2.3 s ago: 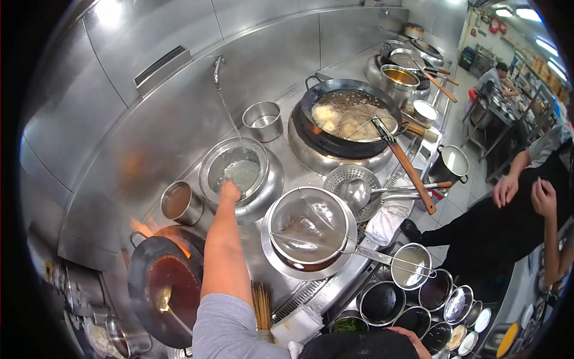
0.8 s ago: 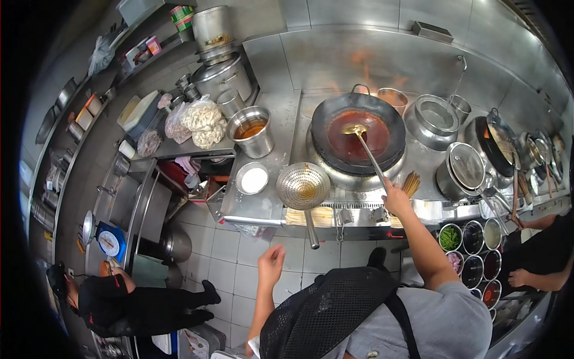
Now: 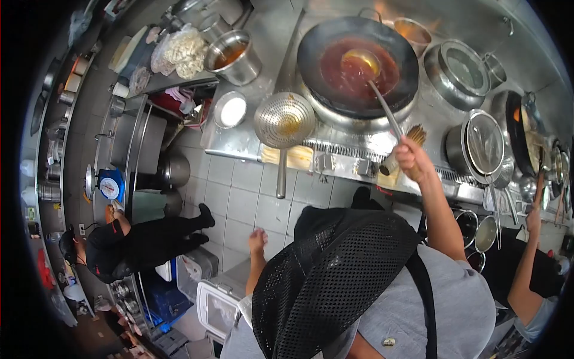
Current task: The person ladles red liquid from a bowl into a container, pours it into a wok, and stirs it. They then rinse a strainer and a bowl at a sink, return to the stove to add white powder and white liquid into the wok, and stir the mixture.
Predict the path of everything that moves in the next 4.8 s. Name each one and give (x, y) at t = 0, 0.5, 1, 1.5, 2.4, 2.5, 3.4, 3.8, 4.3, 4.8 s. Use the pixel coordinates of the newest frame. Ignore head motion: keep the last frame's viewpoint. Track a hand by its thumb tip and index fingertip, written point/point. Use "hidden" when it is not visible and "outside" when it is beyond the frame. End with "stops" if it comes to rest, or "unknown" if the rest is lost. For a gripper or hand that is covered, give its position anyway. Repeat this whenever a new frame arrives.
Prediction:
long-handled metal ladle: (378, 97) (372, 100) (362, 98) (364, 98) (369, 94) (377, 87) (367, 97) stops
small steel bowl of white slurry: (231, 109) (231, 109) (231, 109) (231, 109) (239, 93) (248, 83) (284, 58) (265, 79) (263, 94) (260, 94)
left hand: (260, 228)/(262, 226) (272, 220)/(271, 217) (231, 162)/(232, 163) (224, 124)/(228, 125) (225, 110)/(227, 110) (230, 100)/(232, 101) (268, 74)/(270, 75) (251, 98)/(250, 99) (246, 113)/(244, 113) (242, 114)/(240, 115)
right hand: (402, 136)/(395, 134) (401, 140)/(391, 136) (381, 133)/(371, 127) (377, 130)/(369, 125) (383, 130)/(384, 134) (379, 136)/(379, 131) (394, 200)/(393, 202) (391, 194)/(393, 196) (390, 191)/(390, 192) (389, 190)/(391, 189)

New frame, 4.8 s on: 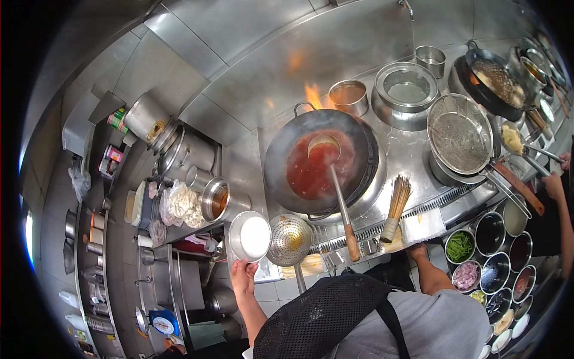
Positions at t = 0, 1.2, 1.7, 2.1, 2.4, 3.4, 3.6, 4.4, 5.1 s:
long-handled metal ladle: (336, 188) (336, 188) (336, 188) (336, 188) (336, 188) (341, 185) (337, 182) (337, 198) (346, 175)
small steel bowl of white slurry: (250, 236) (250, 241) (250, 245) (251, 247) (251, 246) (257, 203) (255, 191) (249, 143) (248, 136)
left hand: (243, 258)/(241, 259) (244, 262)/(243, 264) (245, 266)/(244, 268) (246, 268)/(244, 270) (245, 267)/(244, 269) (246, 224)/(246, 226) (242, 210)/(243, 211) (231, 161)/(233, 162) (229, 152)/(231, 153)
right hand: (409, 243)/(411, 241) (410, 244)/(411, 243) (411, 243)/(412, 241) (411, 246)/(412, 245) (412, 243)/(412, 244) (351, 235)/(352, 230) (357, 221)/(353, 217) (359, 232)/(357, 235) (366, 226)/(366, 207)

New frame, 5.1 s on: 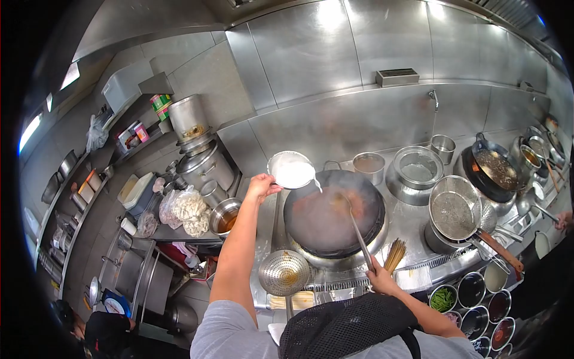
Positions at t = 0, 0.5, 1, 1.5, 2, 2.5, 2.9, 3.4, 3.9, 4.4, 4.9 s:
long-handled metal ladle: (355, 228) (349, 237) (346, 238) (352, 235) (351, 237) (347, 236) (348, 237) (341, 241) stops
small steel bowl of white slurry: (291, 170) (292, 169) (293, 167) (294, 168) (294, 175) (267, 218) (245, 264) (240, 280) stops
left hand: (273, 175)/(274, 177) (276, 174)/(277, 175) (279, 171)/(279, 173) (280, 173)/(279, 175) (283, 183)/(282, 185) (256, 233)/(256, 236) (240, 278)/(239, 281) (241, 292)/(241, 293) (241, 305)/(245, 306) (279, 354)/(283, 355) (272, 342)/(274, 343)
right hand: (368, 266)/(371, 252) (366, 263)/(364, 255) (367, 256)/(358, 255) (365, 265)/(364, 256) (360, 272)/(364, 257) (359, 266)/(359, 260) (359, 272)/(362, 258) (352, 269)/(354, 260) (358, 265)/(360, 256) (363, 259)/(360, 253) (360, 262)/(358, 263)

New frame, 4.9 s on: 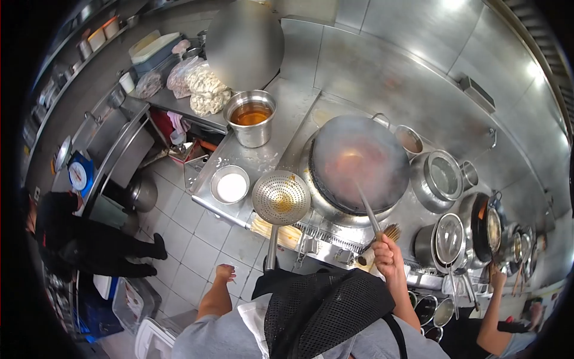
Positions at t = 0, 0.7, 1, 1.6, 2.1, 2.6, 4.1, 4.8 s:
long-handled metal ladle: (364, 199) (395, 177) (375, 199) (412, 191) (391, 194) (379, 197) (376, 197) (374, 194)
left hand: (233, 264)/(233, 265) (206, 248)/(206, 249) (235, 200)/(233, 197) (348, 210)/(348, 209) (339, 216)/(347, 211) (221, 258)/(223, 247) (221, 202)/(225, 204) (228, 194)/(228, 195)
right hand: (380, 237)/(376, 235) (392, 228)/(397, 216) (376, 236)/(374, 230) (407, 237)/(410, 234) (386, 244)/(392, 227) (370, 239)/(381, 225) (369, 239)/(378, 224) (378, 227)/(379, 216)

